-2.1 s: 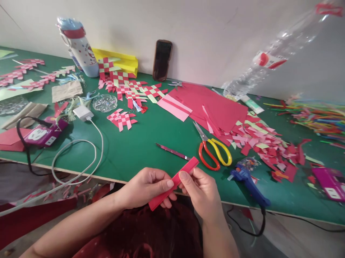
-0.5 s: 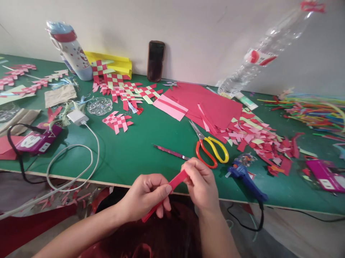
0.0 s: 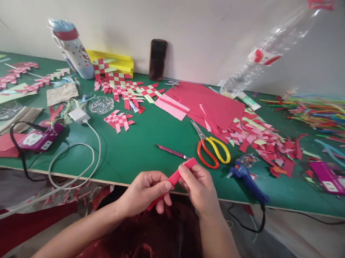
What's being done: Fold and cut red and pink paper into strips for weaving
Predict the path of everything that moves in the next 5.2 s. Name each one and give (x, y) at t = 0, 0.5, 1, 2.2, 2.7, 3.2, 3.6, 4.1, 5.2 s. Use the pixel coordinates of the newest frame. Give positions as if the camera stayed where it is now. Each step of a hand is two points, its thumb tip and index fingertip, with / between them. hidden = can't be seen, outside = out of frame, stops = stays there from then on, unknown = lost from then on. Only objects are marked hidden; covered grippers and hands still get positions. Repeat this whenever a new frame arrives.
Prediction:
folded red paper strip: (172, 182) (181, 175) (181, 176) (187, 171) (186, 171) (179, 178) (171, 171) (160, 167) (157, 167)
left hand: (174, 182)/(168, 193) (172, 188)/(164, 194) (177, 186)/(171, 194) (173, 182)/(172, 191) (175, 183)/(171, 198) (168, 188)/(165, 200) (152, 170)/(149, 179) (140, 156)/(146, 151) (158, 188)/(158, 164)
right hand: (179, 166)/(181, 178) (191, 161)/(191, 171) (192, 162)/(191, 174) (179, 169)/(181, 184) (168, 176)/(173, 186) (197, 161)/(194, 168) (194, 164)/(195, 172) (184, 171)/(188, 180) (169, 181)/(164, 173)

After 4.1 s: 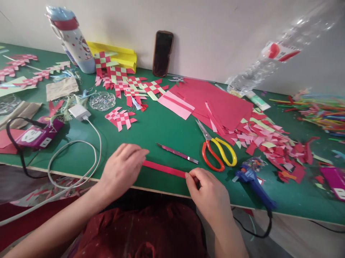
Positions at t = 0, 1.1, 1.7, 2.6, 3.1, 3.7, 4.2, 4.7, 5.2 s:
folded red paper strip: (163, 168) (160, 168) (161, 170) (147, 159) stops
pink craft knife: (177, 153) (177, 153) (177, 153) (190, 167) (195, 184) (186, 180) (186, 180) (181, 177) (182, 175)
left hand: (143, 157)/(148, 152) (160, 190)/(161, 164) (161, 196)/(162, 166) (154, 191)/(154, 163) (153, 191)/(153, 161) (153, 190)/(153, 161) (152, 189)/(153, 161) (154, 192)/(159, 167) (154, 191)/(159, 167)
right hand: (189, 174)/(193, 183) (172, 184)/(167, 174) (179, 197)/(173, 187) (194, 173)/(189, 163) (197, 186)/(192, 178) (191, 181)/(182, 174) (192, 182)/(182, 174) (183, 178)/(179, 172) (183, 176)/(181, 171)

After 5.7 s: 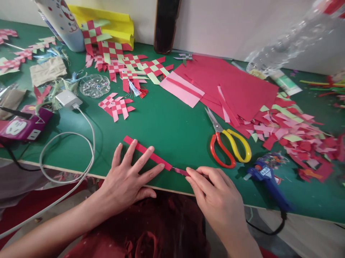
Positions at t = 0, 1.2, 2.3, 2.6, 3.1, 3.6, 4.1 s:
folded red paper strip: (148, 153) (156, 155) (156, 153) (155, 152) (156, 152) (156, 159) hidden
pink craft knife: (189, 174) (194, 176) (188, 168) (182, 166) (183, 163) (180, 171) (177, 167)
left hand: (157, 193)/(164, 166) (164, 201)/(172, 172) (163, 202)/(175, 169) (163, 203)/(175, 169) (163, 199)/(167, 162) (154, 203)/(168, 169) unknown
right hand: (191, 177)/(188, 170) (197, 177)/(194, 173) (189, 168)/(187, 164) (185, 167)/(183, 163) (185, 164)/(183, 160) (181, 174)/(179, 169) (179, 170)/(178, 165)

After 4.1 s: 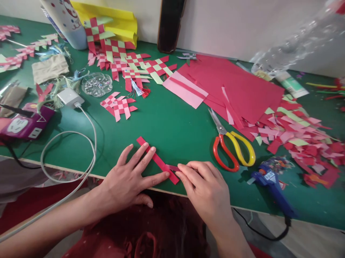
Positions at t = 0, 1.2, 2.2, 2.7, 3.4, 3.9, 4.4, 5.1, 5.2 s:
folded red paper strip: hidden (160, 167) (162, 173) (163, 174) (163, 174) (164, 178) stops
pink craft knife: (178, 169) (177, 167) (172, 168) (173, 165) (170, 162) (170, 162) (168, 164) (167, 161) (166, 161)
right hand: (181, 172)/(180, 167) (180, 168)/(177, 164) (176, 170)/(174, 166) (175, 167)/(174, 162) (171, 164)/(170, 159) (171, 163)/(170, 159) (170, 165)/(169, 161) (170, 162)/(168, 157) (168, 161)/(167, 158)

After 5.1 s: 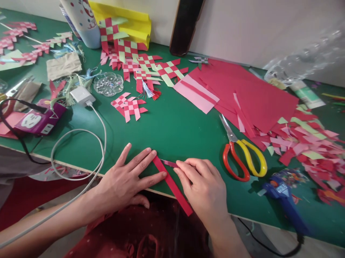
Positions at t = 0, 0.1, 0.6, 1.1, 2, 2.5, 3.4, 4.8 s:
folded red paper strip: (171, 184) (172, 184) (172, 185) (171, 188) (166, 182) (165, 178) (204, 135) (262, 112)
pink craft knife: (176, 166) (174, 165) (173, 162) (174, 159) (195, 155) stops
left hand: (152, 206)/(168, 173) (152, 205)/(168, 173) (151, 206)/(167, 173) (152, 207)/(167, 173) (159, 168)/(158, 164) (159, 164)/(154, 167) (166, 162)/(171, 159) (213, 110)/(213, 102)
right hand: (179, 167)/(177, 163) (177, 166)/(176, 163) (175, 163)/(174, 159) (178, 160)/(177, 157) (173, 191)/(176, 178) (172, 189)/(173, 182) (233, 156)/(220, 146) (268, 126)/(256, 122)

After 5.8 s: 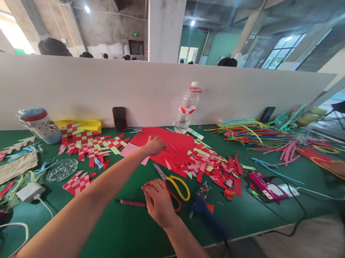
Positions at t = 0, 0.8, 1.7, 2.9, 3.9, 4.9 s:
pink paper sheet: (133, 152) (133, 152) hidden (129, 158) (123, 169) (121, 169)
left hand: (168, 149)/(168, 144) (157, 162)/(161, 157) unknown
right hand: (147, 190)/(139, 189) (161, 178)/(153, 171) (169, 157)/(172, 153) (170, 158)/(172, 154) (169, 160)/(172, 157) (169, 162)/(172, 159)

